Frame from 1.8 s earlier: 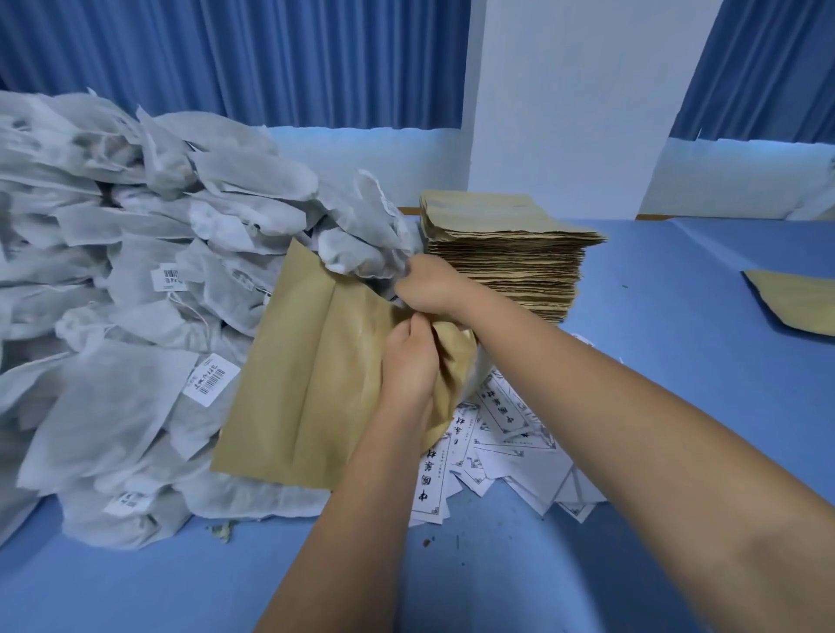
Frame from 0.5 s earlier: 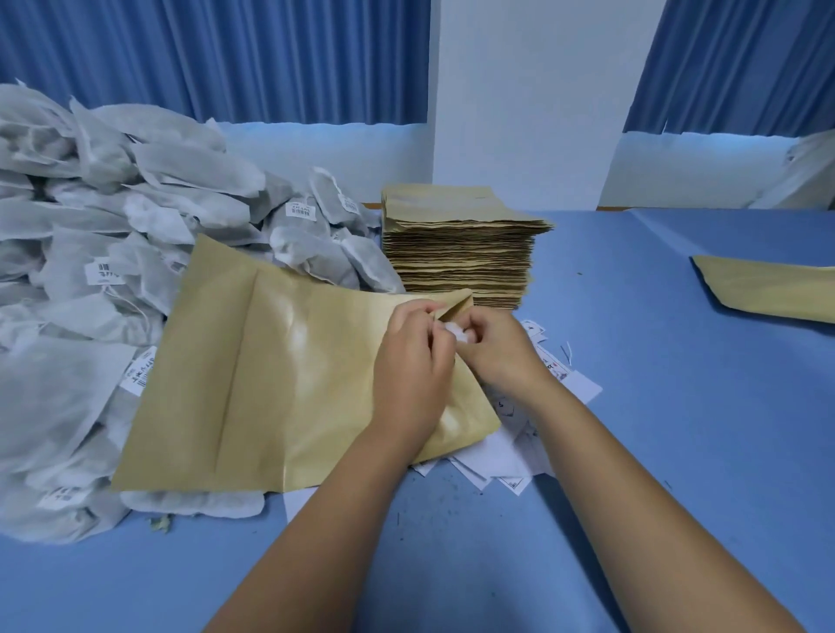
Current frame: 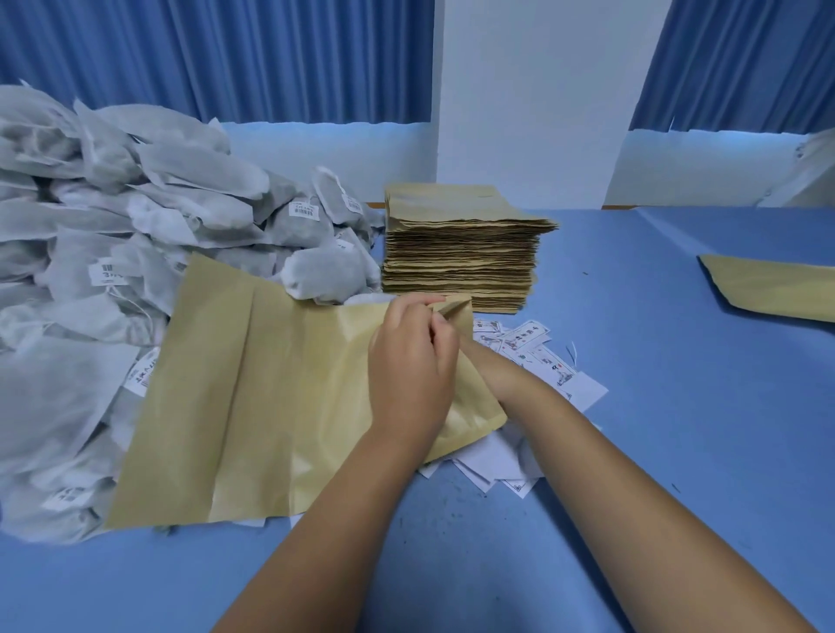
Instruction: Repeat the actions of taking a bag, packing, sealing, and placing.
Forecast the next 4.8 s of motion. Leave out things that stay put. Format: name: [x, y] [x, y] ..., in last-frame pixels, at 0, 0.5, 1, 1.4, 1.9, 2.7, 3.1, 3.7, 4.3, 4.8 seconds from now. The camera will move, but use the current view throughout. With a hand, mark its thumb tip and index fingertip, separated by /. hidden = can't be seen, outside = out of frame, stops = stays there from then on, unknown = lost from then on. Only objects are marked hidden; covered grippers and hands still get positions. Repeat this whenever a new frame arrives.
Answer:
kraft paper pouch with window: [294, 398] [277, 396] [281, 397] [283, 396] [282, 402] [285, 410] [281, 409] [278, 409] [263, 420] [261, 418]
white mesh sachet: [369, 299] [416, 290] [458, 282] [489, 276] hidden hidden hidden hidden hidden hidden
white mesh sachet: [324, 271] [324, 271] [324, 271] [324, 271] [324, 271] [324, 271] [326, 276] [467, 314] hidden hidden
left hand: [430, 315]/[438, 342] [363, 306]/[384, 315] [395, 310]/[409, 333] [415, 310]/[418, 334] [415, 315]/[427, 329] [435, 324]/[433, 331] [432, 355]/[436, 342] [429, 325]/[431, 326] [435, 320]/[445, 331] [393, 316]/[394, 324]
right hand: [417, 346]/[414, 350] [427, 320]/[411, 311] [421, 320]/[408, 321] [510, 291]/[511, 290] [417, 328]/[419, 351] [394, 266]/[374, 257] [337, 299]/[339, 267] [455, 323]/[473, 315] [423, 345]/[416, 354] [375, 274]/[347, 268]

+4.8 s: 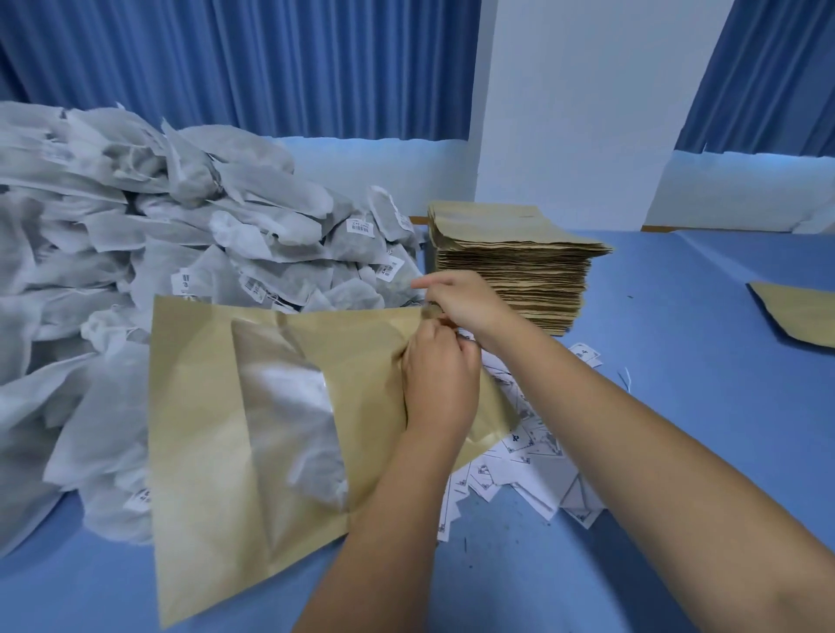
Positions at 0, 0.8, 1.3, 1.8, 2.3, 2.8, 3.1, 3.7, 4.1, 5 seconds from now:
kraft paper pouch with window: [320, 431] [319, 437] [336, 432] [391, 422] [338, 426] [337, 427] [360, 423] [397, 422] [359, 433] [416, 265]
white mesh sachet: [393, 277] [490, 275] hidden hidden hidden hidden hidden hidden hidden hidden
white printed paper label: hidden hidden hidden hidden [558, 395] [558, 395] [573, 376] hidden hidden hidden
left hand: [451, 335]/[450, 342] [462, 335]/[467, 356] [503, 343]/[510, 358] [553, 351]/[565, 374] [476, 335]/[486, 367] [487, 340]/[493, 374] [507, 340]/[510, 372] [561, 367]/[569, 385] [514, 338]/[525, 361] [571, 340]/[567, 305]
right hand: [432, 292]/[405, 286] [506, 292]/[526, 266] [497, 361]/[498, 350] [506, 361]/[501, 367] [563, 380]/[568, 385] [546, 386]/[566, 386] [560, 342]/[578, 358] unknown

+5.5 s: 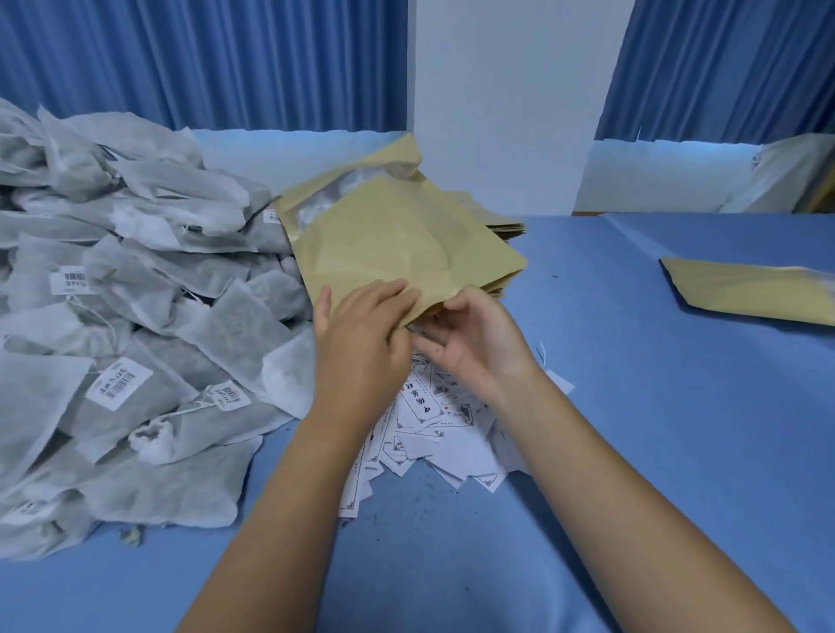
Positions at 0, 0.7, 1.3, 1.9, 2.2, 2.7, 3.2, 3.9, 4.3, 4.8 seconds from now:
kraft paper pouch with window: [391, 235] [415, 235] [381, 246] [399, 256] [405, 263] [436, 258] [450, 260] [443, 255] [407, 255] [403, 257]
left hand: [392, 329]/[414, 296] [374, 280]/[358, 285] [391, 294]/[395, 317] [383, 295]/[386, 316] [391, 295]/[377, 335] [384, 300]/[390, 327] [386, 304]/[390, 327] [355, 299]/[367, 316] [382, 299]/[385, 308] [398, 305]/[402, 326]
right hand: [437, 304]/[425, 292] [460, 264]/[458, 282] [401, 302]/[409, 347] [424, 307]/[434, 320] [410, 307]/[421, 330] [419, 309]/[428, 345] [417, 310]/[431, 342] [425, 292]/[434, 327] [419, 295]/[431, 340] [425, 287]/[415, 335]

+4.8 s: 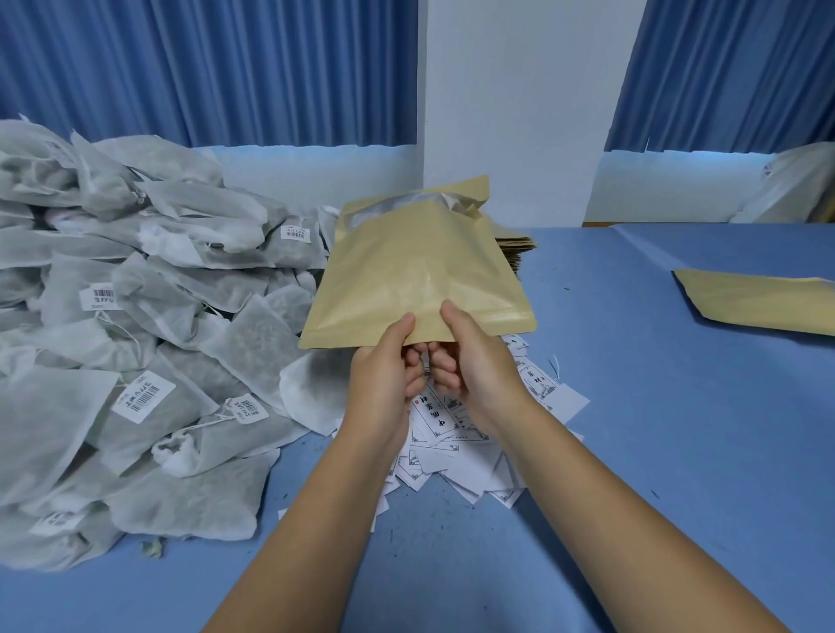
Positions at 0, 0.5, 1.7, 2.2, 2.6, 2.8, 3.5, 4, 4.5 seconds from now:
kraft paper pouch with window: [417, 271] [617, 244] [630, 284] stops
kraft paper pouch with window: hidden [443, 221] [437, 231] [456, 280] [457, 285] [459, 296] [407, 298] [434, 336] [416, 349]
left hand: [413, 320]/[418, 341] [402, 308]/[431, 342] [392, 323]/[412, 338] [384, 304]/[398, 323] [412, 322]/[422, 329] [422, 334]/[431, 344] [339, 310]/[323, 300] [334, 362]/[332, 327] [368, 369]/[354, 388]
right hand: [440, 302]/[431, 349] [552, 258]/[547, 256] [434, 260]/[424, 255] [462, 338]/[440, 351] [486, 323]/[480, 330] [466, 347]/[465, 341] [482, 350]/[487, 353] [503, 366]/[500, 366] [491, 366]/[488, 357]

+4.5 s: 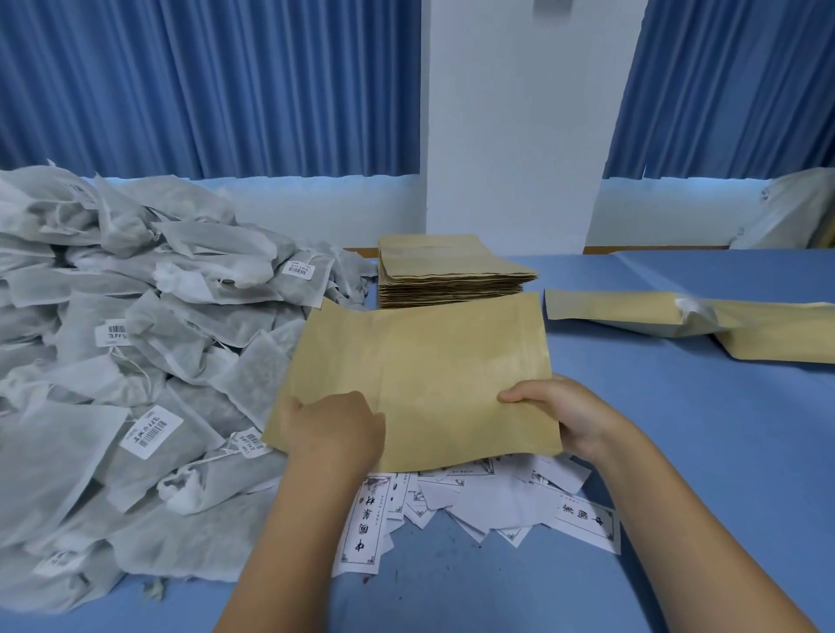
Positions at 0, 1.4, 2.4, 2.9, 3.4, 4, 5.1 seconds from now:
kraft paper pouch with window: [420, 382] [357, 398] [306, 485] [250, 483] [249, 482] [278, 474] [289, 486]
white mesh sachet: [299, 277] [299, 277] [299, 277] [299, 277] [315, 297] [473, 364] hidden
left hand: [372, 400]/[358, 420] [462, 378]/[450, 407] [448, 384]/[454, 400] [380, 373]/[391, 400] [393, 377]/[399, 397] [423, 391]/[423, 417] [433, 383]/[444, 391]
right hand: [496, 397]/[493, 388] [461, 365]/[416, 383] [455, 400]/[451, 417] [330, 320]/[322, 294] [321, 324]/[320, 293] [511, 362]/[489, 344] [437, 412]/[426, 430]

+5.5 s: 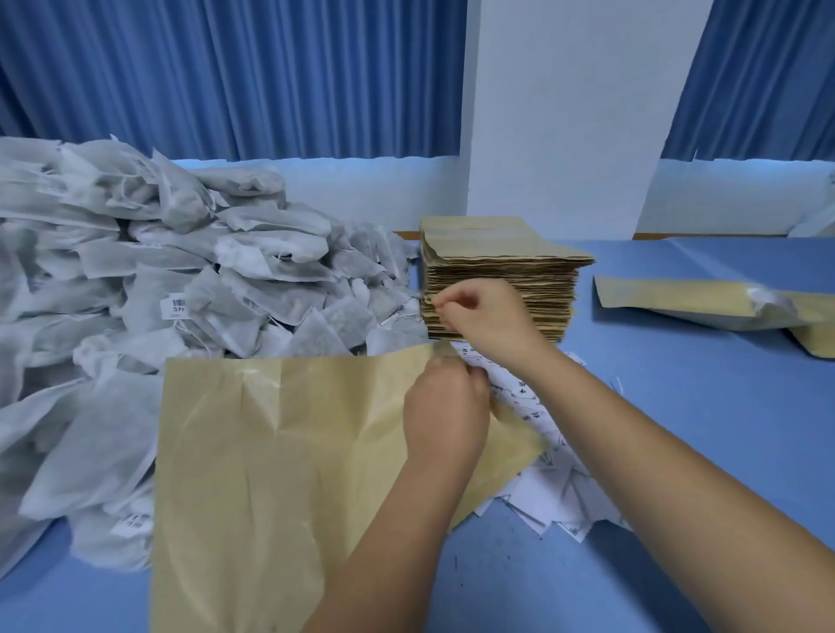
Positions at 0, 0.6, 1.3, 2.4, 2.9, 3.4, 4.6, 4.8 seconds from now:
white mesh sachet: [395, 334] [384, 334] [514, 347] hidden hidden hidden hidden hidden
white mesh sachet: [314, 338] [314, 338] [314, 338] [314, 338] [306, 340] [407, 285] hidden hidden
left hand: [464, 364]/[461, 387] [467, 375]/[466, 365] [444, 350]/[452, 378] [456, 373]/[454, 376] unknown
right hand: [446, 307]/[428, 307] [378, 347]/[383, 339] [548, 331]/[546, 320] [478, 328]/[454, 331] [281, 369]/[304, 313] [449, 255]/[458, 276] [480, 381]/[463, 379] [472, 353]/[471, 367]

